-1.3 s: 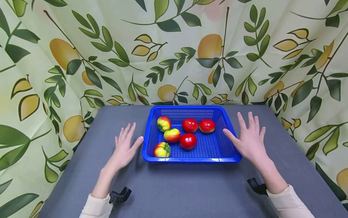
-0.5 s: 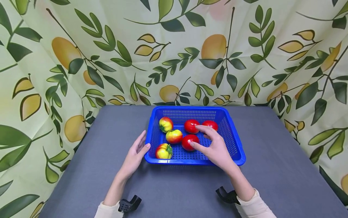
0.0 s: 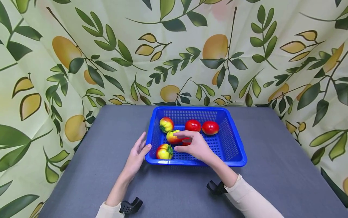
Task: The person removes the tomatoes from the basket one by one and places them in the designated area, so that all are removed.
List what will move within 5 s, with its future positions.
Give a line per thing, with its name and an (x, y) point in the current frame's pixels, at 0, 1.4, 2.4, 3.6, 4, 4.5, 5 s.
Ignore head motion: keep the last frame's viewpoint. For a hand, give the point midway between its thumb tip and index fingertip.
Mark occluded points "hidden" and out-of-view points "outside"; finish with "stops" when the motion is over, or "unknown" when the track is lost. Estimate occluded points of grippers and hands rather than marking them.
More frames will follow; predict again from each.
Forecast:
yellow-red tomato with green top: (165, 153) (165, 154) (166, 153) (168, 153) (166, 153) (168, 153) (172, 151)
right hand: (175, 142) (168, 152) (168, 154) (171, 154) (168, 155) (168, 155) (173, 152)

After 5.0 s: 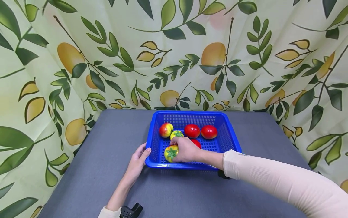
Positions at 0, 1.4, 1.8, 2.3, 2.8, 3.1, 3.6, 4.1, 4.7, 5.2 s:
yellow-red tomato with green top: (172, 154) (216, 135) (230, 130) (247, 129) (246, 132) (242, 132) (239, 133) stops
right hand: (172, 155) (220, 135) (236, 130) (254, 130) (252, 131) (248, 131) (243, 131) (243, 131) (245, 131) (256, 127)

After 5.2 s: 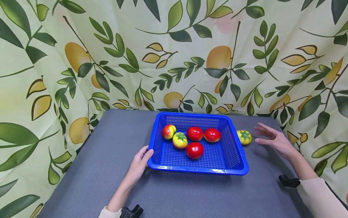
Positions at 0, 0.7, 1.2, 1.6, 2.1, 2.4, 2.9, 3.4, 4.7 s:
right hand: (260, 131) (255, 131) (244, 134) (237, 135) (226, 134) (217, 131) (197, 123) (186, 132) (178, 143)

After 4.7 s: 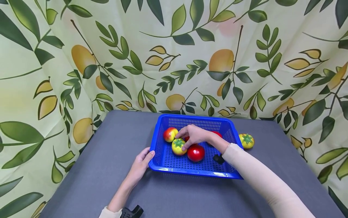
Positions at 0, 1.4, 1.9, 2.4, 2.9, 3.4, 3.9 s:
yellow-red tomato with green top: (179, 147) (180, 149) (180, 149) (180, 148) (180, 147) (182, 142) (199, 130)
right hand: (180, 145) (180, 150) (180, 149) (180, 149) (181, 149) (183, 144) (199, 132)

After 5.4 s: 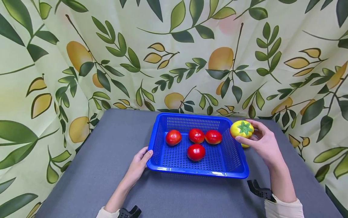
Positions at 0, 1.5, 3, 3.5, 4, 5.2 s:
yellow-red tomato with green top: (241, 130) (266, 140) (261, 142) (261, 142) (261, 142) (264, 143)
right hand: (245, 129) (272, 140) (268, 143) (268, 143) (269, 141) (273, 139)

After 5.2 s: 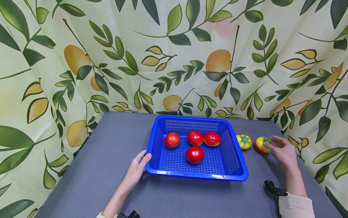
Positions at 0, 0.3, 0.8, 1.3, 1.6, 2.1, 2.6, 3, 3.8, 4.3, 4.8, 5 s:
red tomato: (195, 155) (195, 155) (195, 155) (195, 155) (195, 155) (195, 155) (195, 155) (195, 155) (193, 158) (193, 164) stops
right hand: (272, 140) (273, 140) (273, 137) (271, 132) (253, 131) (218, 149) (208, 158) (205, 155) (200, 160) (197, 164) stops

